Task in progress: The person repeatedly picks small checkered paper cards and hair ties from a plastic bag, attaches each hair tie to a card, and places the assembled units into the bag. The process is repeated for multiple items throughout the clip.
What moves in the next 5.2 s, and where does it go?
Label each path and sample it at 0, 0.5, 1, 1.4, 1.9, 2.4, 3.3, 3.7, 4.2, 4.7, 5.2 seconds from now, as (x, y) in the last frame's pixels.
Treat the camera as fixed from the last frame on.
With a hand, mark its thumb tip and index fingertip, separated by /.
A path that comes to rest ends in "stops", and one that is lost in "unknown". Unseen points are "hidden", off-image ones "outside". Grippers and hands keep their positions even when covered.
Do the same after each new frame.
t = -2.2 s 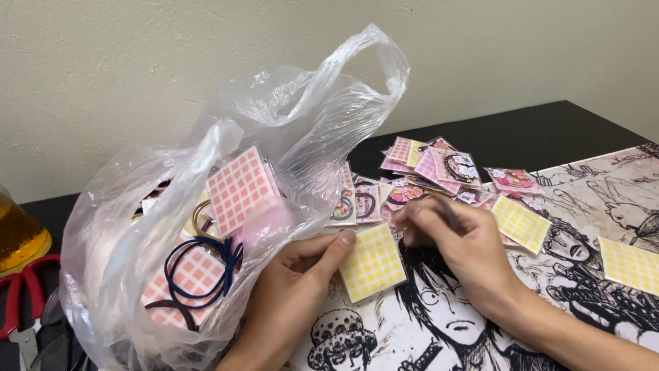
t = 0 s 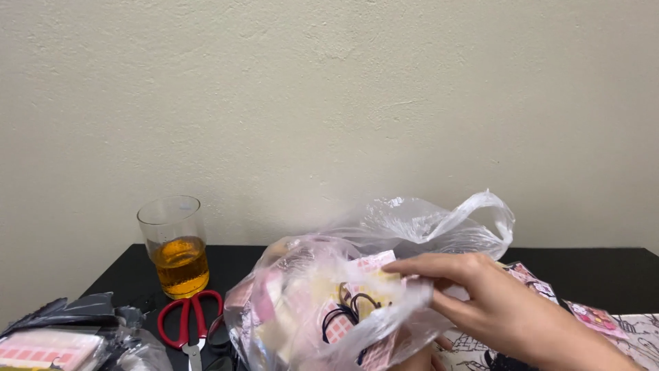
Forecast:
yellow checkered card packet: (383, 276) (334, 288) (357, 272) stops
yellow checkered card packet: outside outside outside outside outside (507, 354) (496, 352) (495, 368) (474, 353) (475, 358) (470, 361)
right hand: (433, 292)/(382, 273) (337, 245)/(339, 247) (396, 230)/(336, 210) (506, 360)/(497, 327) outside/(658, 344) (453, 367)/(456, 305) (488, 346)/(476, 322) (485, 352)/(477, 327) outside/(474, 365) outside unknown

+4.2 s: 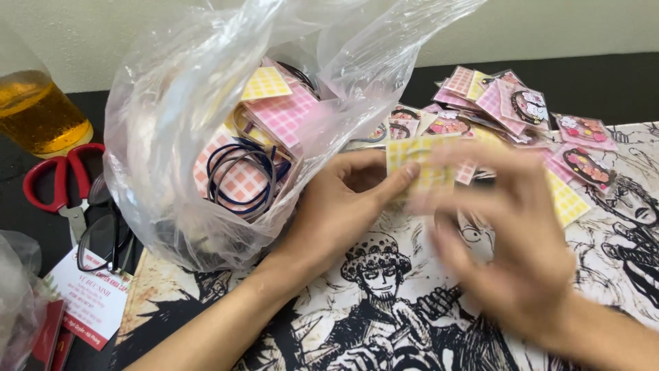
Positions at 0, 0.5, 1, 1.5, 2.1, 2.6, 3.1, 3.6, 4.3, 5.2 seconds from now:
yellow checkered card packet: (420, 168) (419, 174) (410, 181) (415, 175) (403, 171) (412, 186) (403, 177) (396, 188) (406, 199) (418, 194)
left hand: (417, 173)/(420, 163) (419, 183)/(419, 164) (414, 175)/(417, 169) (424, 178)/(424, 175) (408, 176)/(411, 164) (425, 172)/(425, 180) (415, 170)/(416, 171) (422, 178)/(420, 177) (439, 193)/(441, 193) (441, 188)/(441, 196)
right hand: (416, 238)/(425, 191) outside unknown

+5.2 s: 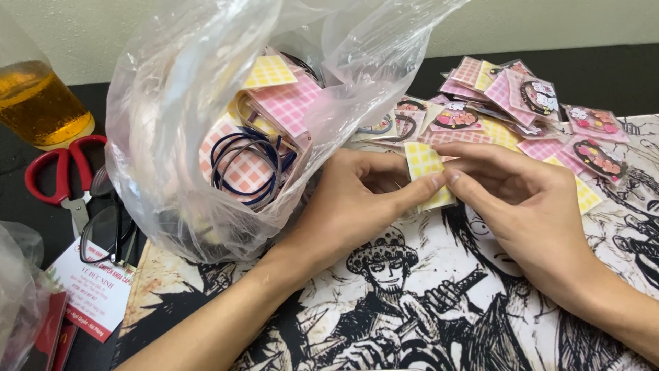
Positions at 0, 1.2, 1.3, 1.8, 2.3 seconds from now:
yellow checkered card packet: (428, 176) (393, 163) (394, 163) (397, 163) (401, 163)
left hand: (448, 175)/(448, 184) (423, 167)/(415, 155) (422, 170)/(413, 151) (426, 164)/(415, 146) (428, 159)/(422, 149)
right hand: (448, 178)/(438, 149) outside outside (430, 357)/(375, 341) (456, 193)/(435, 188)

